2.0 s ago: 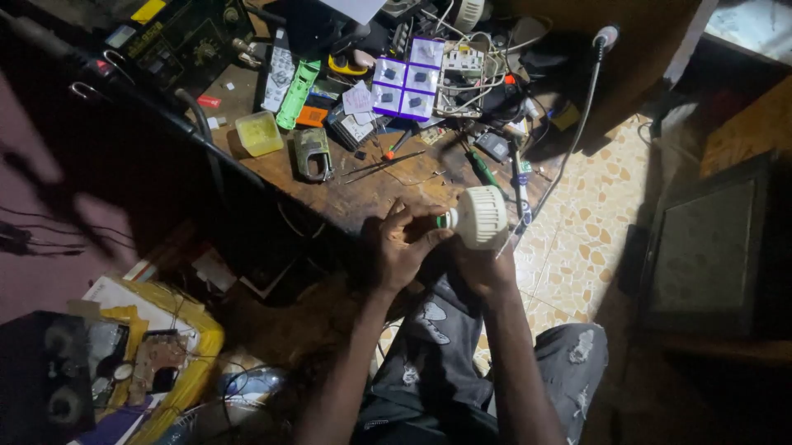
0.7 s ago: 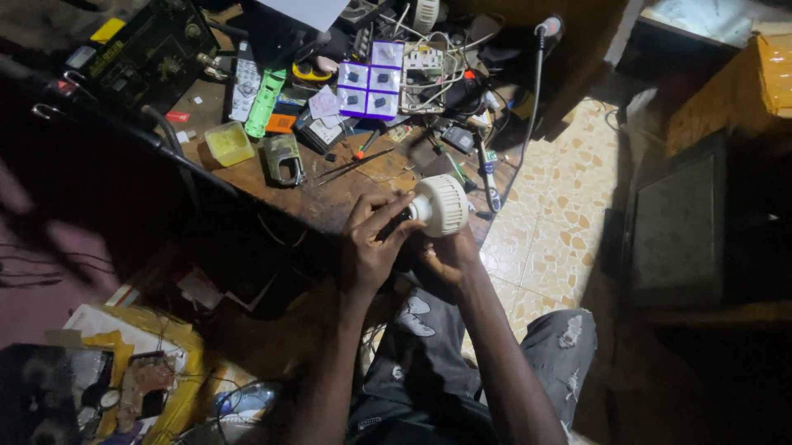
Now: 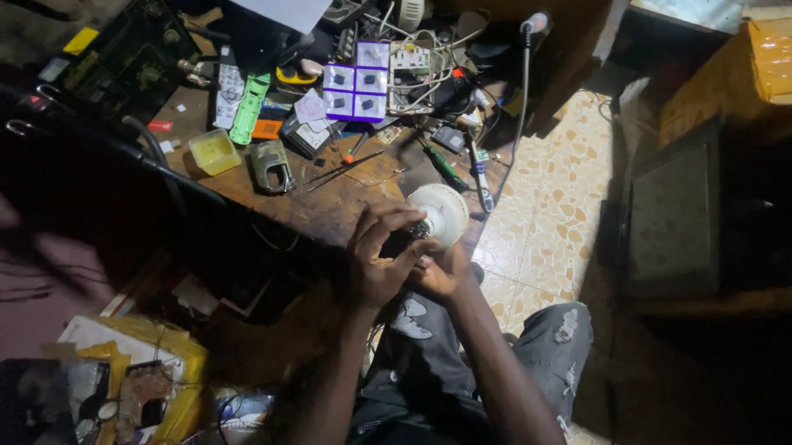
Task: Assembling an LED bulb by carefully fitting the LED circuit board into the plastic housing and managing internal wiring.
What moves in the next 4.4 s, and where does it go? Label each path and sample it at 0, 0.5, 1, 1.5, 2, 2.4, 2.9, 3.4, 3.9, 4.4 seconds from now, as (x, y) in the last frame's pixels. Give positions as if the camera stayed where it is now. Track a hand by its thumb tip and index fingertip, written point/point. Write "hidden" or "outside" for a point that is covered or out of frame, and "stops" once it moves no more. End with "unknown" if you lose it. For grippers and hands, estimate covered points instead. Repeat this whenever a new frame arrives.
white plastic bulb housing: (437, 216) (434, 221) (433, 222) (418, 228) (413, 200) (396, 200) stops
white LED circuit board: (418, 180) (421, 183) (428, 184) (416, 189) (406, 171) (399, 157) (419, 167) (403, 220) (395, 224) (393, 229)
left hand: (438, 239)/(423, 213) (426, 243)/(413, 221) (426, 244)/(417, 224) (413, 247)/(402, 218) (394, 214)/(392, 184) (377, 199)/(384, 182) (375, 196)/(388, 195) (376, 200)/(389, 185) (373, 200)/(383, 180) (372, 197)/(383, 183)
right hand: (440, 208)/(410, 214) (440, 239)/(418, 239) (413, 245)/(398, 240) (390, 250)/(382, 237) (427, 194)/(428, 174) (427, 194)/(415, 186) (416, 161)/(412, 132) (409, 216)/(413, 188) (406, 221)/(411, 175) (405, 220)/(390, 192)

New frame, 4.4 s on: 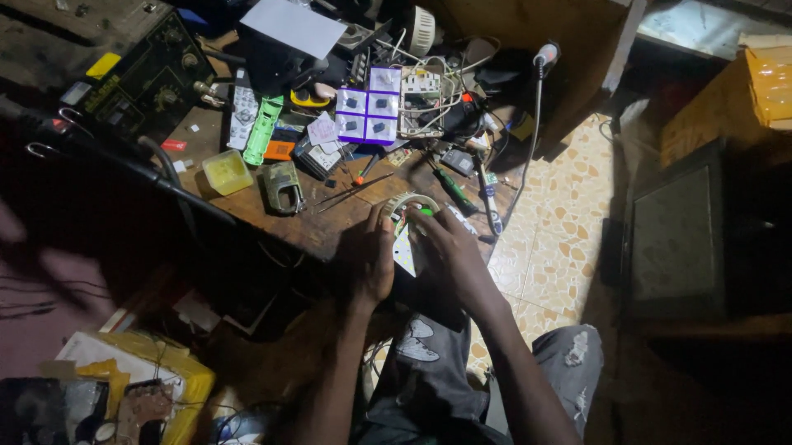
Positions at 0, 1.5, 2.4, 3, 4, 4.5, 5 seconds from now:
white plastic bulb housing: (413, 222) (404, 219) (408, 220) (410, 225) (418, 230) (429, 234) (419, 245)
white LED circuit board: (407, 250) (402, 223) (406, 217) (406, 223) (416, 229) (424, 237) (417, 245)
left hand: (388, 219)/(397, 204) (379, 213)/(386, 222) (416, 226)/(407, 201) (411, 224)/(409, 204) (418, 229)/(420, 215) (420, 234)/(410, 215) (397, 237)/(393, 212)
right hand: (419, 241)/(405, 213) (397, 253)/(419, 202) (405, 251)/(424, 214) (426, 212)/(426, 199) (435, 219)/(421, 204) (436, 227)/(437, 210) (441, 248)/(437, 218)

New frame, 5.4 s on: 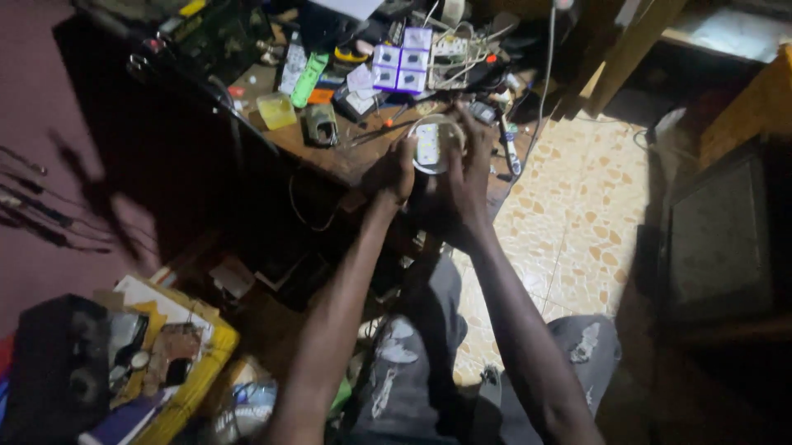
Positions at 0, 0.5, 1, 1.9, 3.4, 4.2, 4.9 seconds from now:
white LED circuit board: (432, 145) (433, 151) (431, 152) (435, 150) (429, 148) (435, 152) (441, 158)
left hand: (414, 136)/(407, 135) (422, 169)/(421, 145) (430, 125)/(422, 127) (430, 132)/(429, 128) (433, 132)/(437, 127) (420, 150)/(434, 143) (425, 147)/(439, 134)
right hand: (455, 142)/(460, 108) (414, 166)/(436, 130) (442, 148)/(452, 135) (415, 166)/(436, 127) (441, 158)/(448, 124) (437, 173)/(427, 130) (435, 184)/(435, 138)

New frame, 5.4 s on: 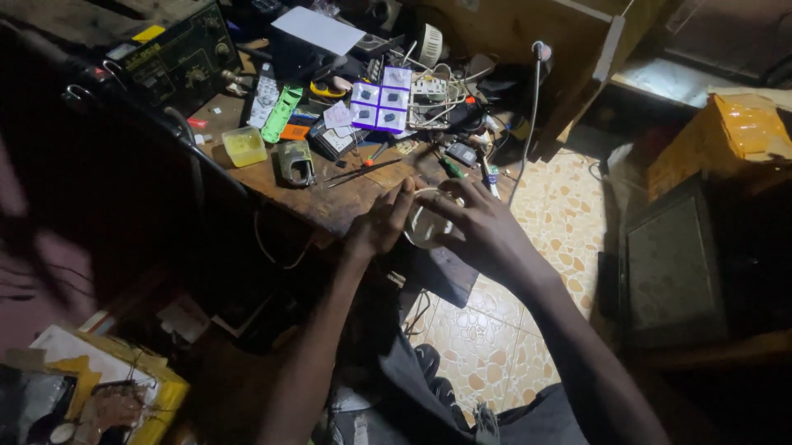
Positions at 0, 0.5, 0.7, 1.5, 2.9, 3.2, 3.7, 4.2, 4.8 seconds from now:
left hand: (413, 202)/(418, 178) (410, 202)/(419, 180) (409, 212)/(420, 185) (424, 183)/(423, 196) (428, 174)/(428, 176) (433, 175)/(431, 176) (432, 185)/(433, 194) (432, 175)/(431, 186) (428, 183)/(427, 187)
right hand: (438, 239)/(423, 205) (435, 244)/(430, 202) (446, 236)/(432, 201) (439, 238)/(429, 215) (438, 235)/(438, 205) (436, 232)/(432, 199) (435, 247)/(431, 201) (449, 226)/(437, 213) (432, 248)/(433, 228)

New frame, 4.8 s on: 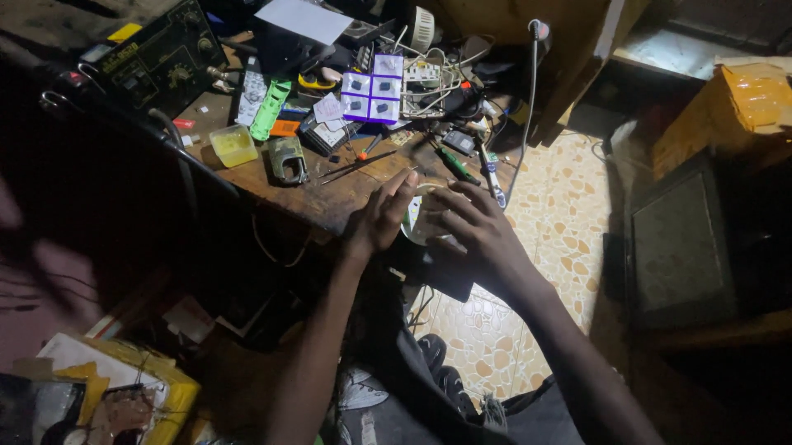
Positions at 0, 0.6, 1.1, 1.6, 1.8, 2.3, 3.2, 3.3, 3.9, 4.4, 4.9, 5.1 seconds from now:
white plastic bulb housing: (426, 215) (426, 215) (431, 218) (431, 217) (436, 215) (442, 213) (418, 191) (421, 196) (415, 189) (427, 204) stops
white LED circuit board: (422, 216) (432, 221) (436, 223) (432, 218) (436, 219) (441, 212) (418, 192) (421, 196) (415, 190) (427, 205) stops
left hand: (424, 175)/(424, 179) (417, 169)/(408, 164) (421, 174)/(416, 172) (420, 184)/(422, 170) (432, 200)/(440, 189) (435, 218)/(443, 183) (413, 196)/(410, 162) (418, 200)/(418, 168) (412, 193)/(411, 161) (420, 207)/(431, 173) stops
right hand: (430, 242)/(430, 222) (428, 239)/(421, 200) (435, 241)/(432, 209) (431, 235)/(430, 201) (432, 235)/(436, 198) (436, 226)/(444, 194) (450, 212)/(451, 191) (452, 209)/(453, 185) (446, 202)/(439, 187) (447, 205)/(436, 192) stops

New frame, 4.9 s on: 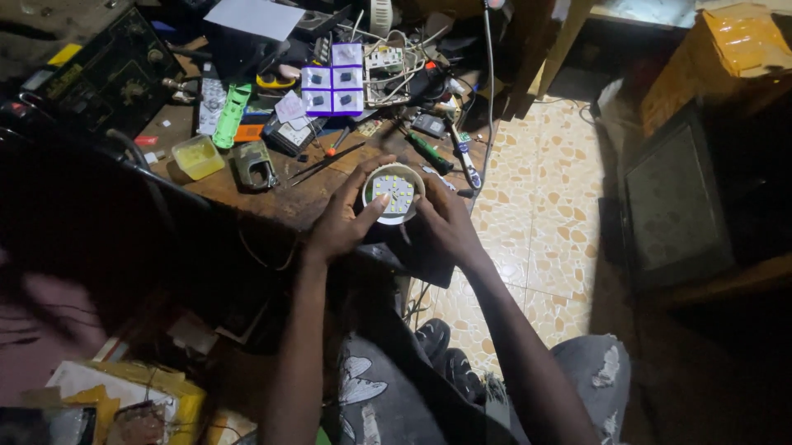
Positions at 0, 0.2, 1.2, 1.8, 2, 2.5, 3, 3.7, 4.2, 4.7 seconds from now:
left hand: (387, 199)/(395, 161) (388, 198)/(396, 161) (391, 198)/(396, 159) (392, 201)/(398, 159) (393, 200)/(399, 159) (393, 205)/(399, 164) (397, 219)/(399, 168) (393, 213)/(401, 168) stops
right hand: (415, 196)/(403, 178) (419, 193)/(403, 178) (419, 196)/(403, 184) (420, 196)/(402, 183) (419, 197)/(403, 182) (423, 196)/(410, 187) (418, 194)/(405, 188) (423, 197)/(410, 190) stops

